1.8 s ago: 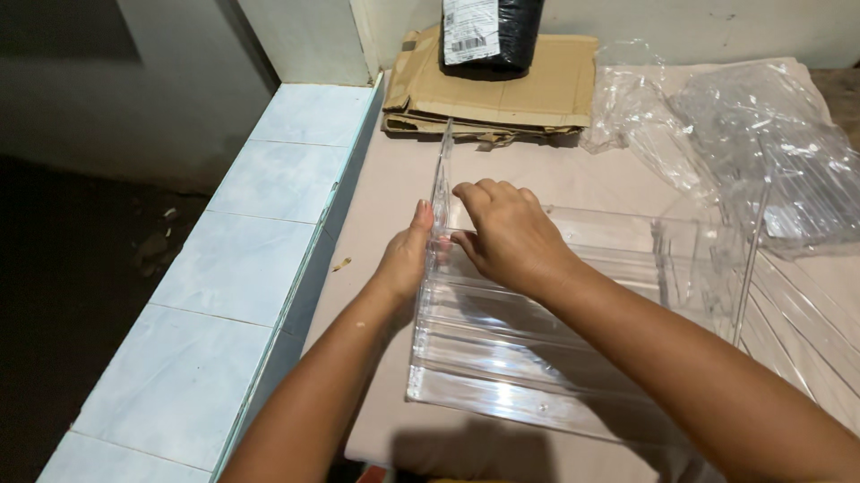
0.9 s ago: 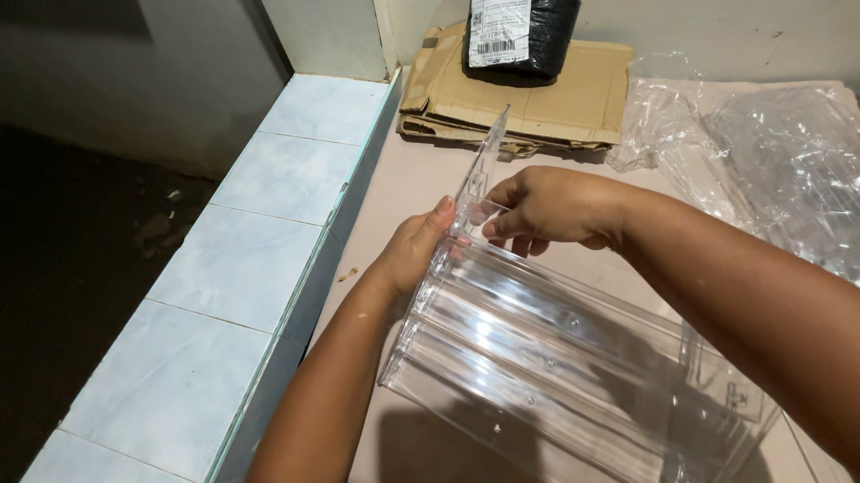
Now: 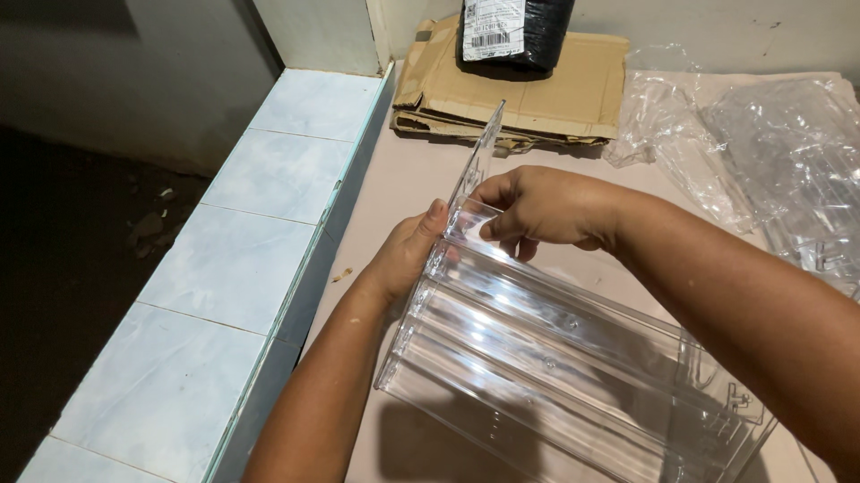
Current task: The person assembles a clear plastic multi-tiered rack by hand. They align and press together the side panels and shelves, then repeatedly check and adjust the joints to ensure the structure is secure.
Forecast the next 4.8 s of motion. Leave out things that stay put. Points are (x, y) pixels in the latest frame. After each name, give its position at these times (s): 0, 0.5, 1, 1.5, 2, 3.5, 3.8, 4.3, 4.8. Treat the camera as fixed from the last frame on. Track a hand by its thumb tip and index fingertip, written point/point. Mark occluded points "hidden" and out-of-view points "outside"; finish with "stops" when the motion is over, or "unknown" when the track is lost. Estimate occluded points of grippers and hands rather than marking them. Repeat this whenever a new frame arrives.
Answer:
clear plastic tiered rack: (564, 349) (563, 353) (562, 357) (558, 355) (559, 358) (559, 368) stops
left hand: (436, 200)/(469, 229) (431, 207)/(466, 236) (434, 210)/(466, 241) (457, 229)/(468, 243) (475, 250)/(479, 233) stops
right hand: (483, 234)/(466, 229) (479, 238)/(465, 234) (478, 239)/(469, 236) (475, 233)/(468, 237) (463, 225)/(467, 235) (464, 232)/(469, 244) (462, 231)/(463, 240) (464, 229)/(466, 238) (471, 236)/(466, 239)

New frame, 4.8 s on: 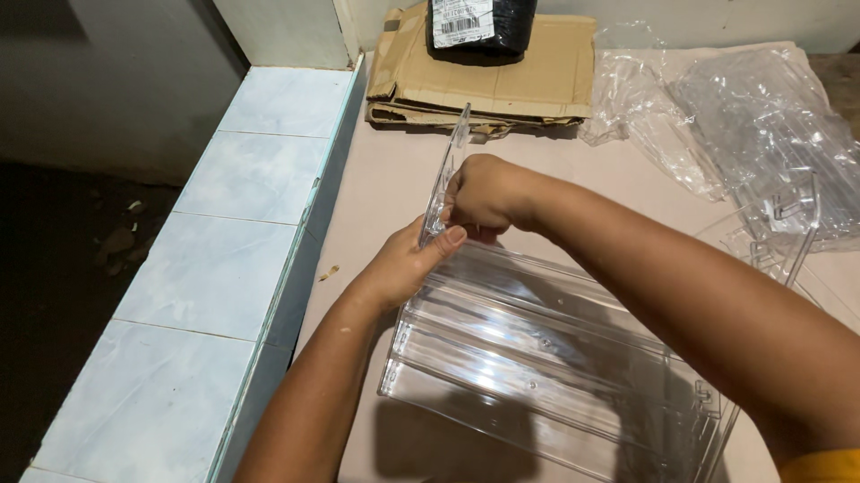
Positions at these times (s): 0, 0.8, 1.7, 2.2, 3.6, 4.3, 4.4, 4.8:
clear plastic tiered rack: (551, 341) (553, 345) (559, 344) (558, 343) (558, 347) (581, 372) (589, 384) (591, 379)
left hand: (461, 231)/(456, 210) (460, 233)/(458, 218) (462, 235)/(472, 225) (473, 248)/(465, 228) (457, 222)/(443, 233) (463, 219)/(404, 168) (468, 245)/(413, 178) (610, 384)/(625, 303)
right hand: (459, 220)/(454, 223) (452, 217)/(457, 231) (454, 221)/(458, 232) (451, 227)/(454, 235) (558, 235)/(559, 205) (735, 270)/(720, 244) (807, 286)/(797, 265) (737, 381)/(768, 331)

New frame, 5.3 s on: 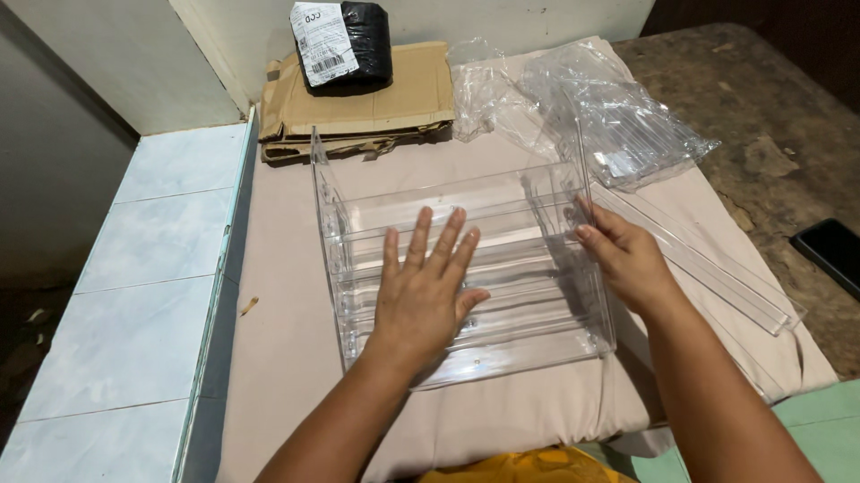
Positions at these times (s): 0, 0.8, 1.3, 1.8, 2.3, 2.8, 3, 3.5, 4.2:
clear plastic tiered rack: (468, 268) (451, 270) (456, 272) (462, 254) (471, 260) (465, 258) (465, 258) (461, 244) (452, 242)
clear plastic shelf strip: (712, 342) (712, 342) (712, 342) (712, 342) (712, 342) (700, 310) (704, 301) (572, 201) (416, 128)
left hand: (487, 296)/(475, 232) (470, 293)/(463, 239) (479, 338)/(448, 268) (459, 308)/(429, 248) (501, 341)/(472, 278) (644, 354)/(643, 277) (636, 334)/(630, 257) (337, 180)/(298, 139) (308, 150)/(310, 139)
right hand: (582, 232)/(579, 206) (572, 224)/(565, 205) (552, 272)/(573, 217) (545, 257)/(572, 202) (557, 308)/(574, 249) (656, 308)/(692, 267) (676, 299)/(700, 259) (582, 207)/(587, 147) (444, 154)/(423, 111)

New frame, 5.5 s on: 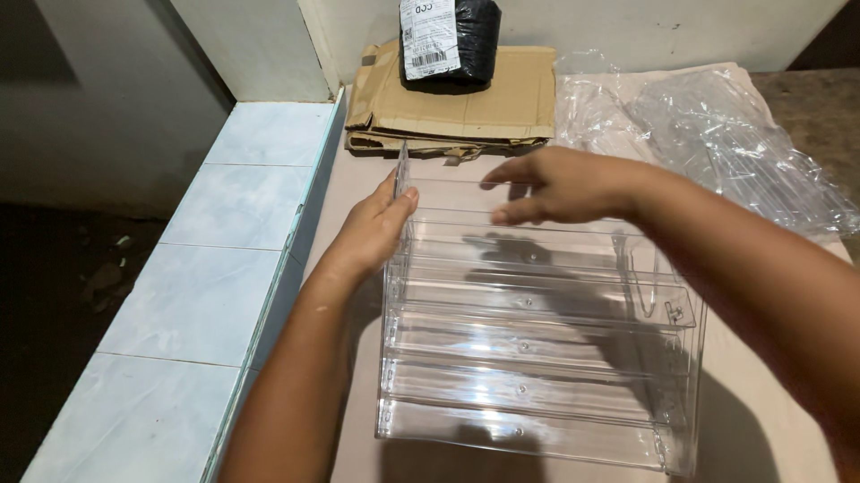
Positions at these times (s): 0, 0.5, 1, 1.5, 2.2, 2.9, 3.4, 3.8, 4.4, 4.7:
clear plastic shelf strip: (535, 204) (552, 208) (564, 211) (564, 197) (566, 210) (562, 210) (559, 214) (564, 212) (559, 216) (556, 212)
left hand: (415, 189)/(408, 165) (406, 186)/(419, 168) (403, 198)/(413, 177) (403, 197)/(414, 173) (410, 204)/(416, 170) (411, 205)/(425, 203) (413, 202)/(421, 195) (418, 193)/(426, 199) (391, 194)/(438, 208) (390, 197)/(429, 208)
right hand: (486, 222)/(489, 182) (440, 208)/(438, 201) (466, 217)/(446, 212) (445, 195)/(438, 192) (444, 200)/(438, 198) (455, 203)/(438, 201) (452, 204)/(438, 201) (444, 202)/(433, 204) (424, 217)/(434, 221) (426, 212)/(441, 217)

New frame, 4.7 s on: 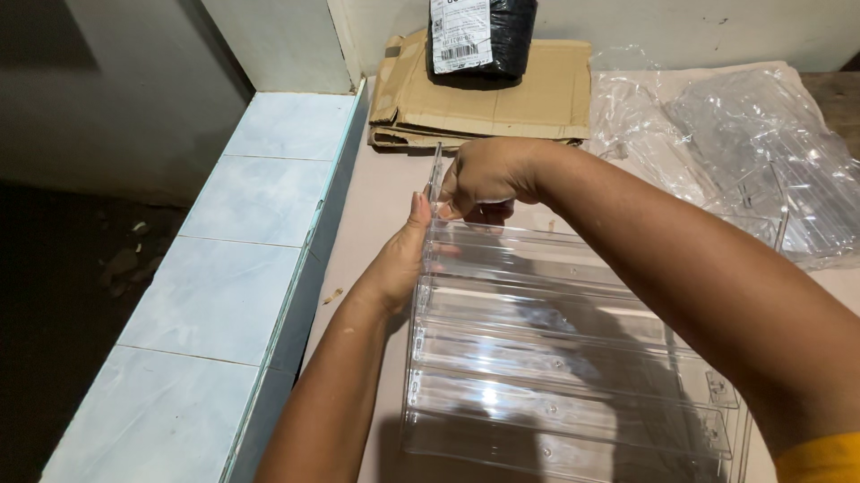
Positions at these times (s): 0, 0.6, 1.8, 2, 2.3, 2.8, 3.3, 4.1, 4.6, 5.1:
clear plastic shelf strip: (591, 223) (606, 228) (564, 236) (559, 231) (553, 213) (534, 202) (544, 198) stops
left hand: (414, 200)/(451, 210) (432, 202)/(443, 188) (424, 207)/(436, 197) (425, 206)/(435, 197) (421, 209)/(435, 198) (422, 207)/(437, 200) (423, 206)/(445, 213) (436, 182)/(459, 200) stops
right hand: (450, 216)/(465, 221) (464, 236)/(469, 238) (509, 212)/(502, 215) (550, 214)/(551, 218) (550, 191)/(545, 195) (525, 181)/(513, 180) (480, 264)/(444, 267) (490, 234)/(455, 225) (499, 232)/(459, 220) (481, 230)/(467, 230)

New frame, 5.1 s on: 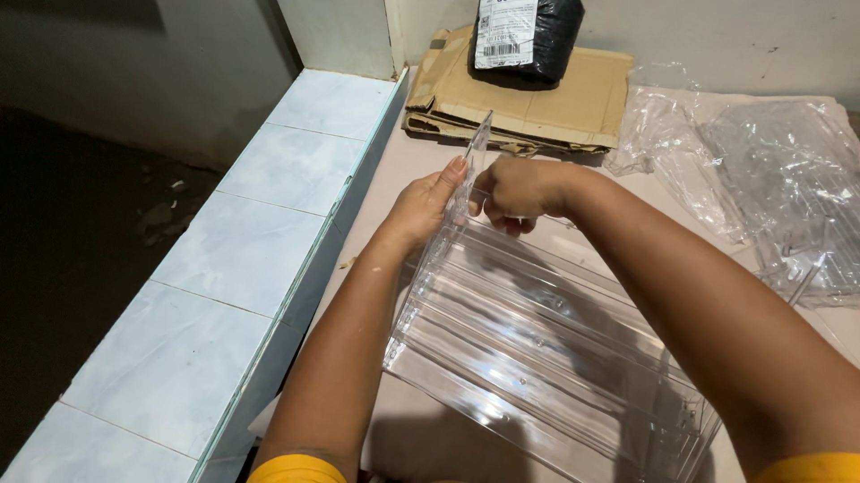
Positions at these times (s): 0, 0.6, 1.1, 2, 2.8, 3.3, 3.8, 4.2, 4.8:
left hand: (457, 160)/(475, 188) (463, 180)/(473, 195) (477, 174)/(480, 191) (475, 175)/(475, 200) (470, 207)/(489, 200) (471, 204)/(484, 200) (472, 210)/(486, 200) (478, 216)/(488, 198) (470, 205)/(478, 199)
right hand: (495, 215)/(481, 215) (498, 209)/(481, 206) (505, 206)/(491, 200) (502, 209)/(491, 201) (502, 207)/(492, 209) (501, 205)/(491, 204) stops

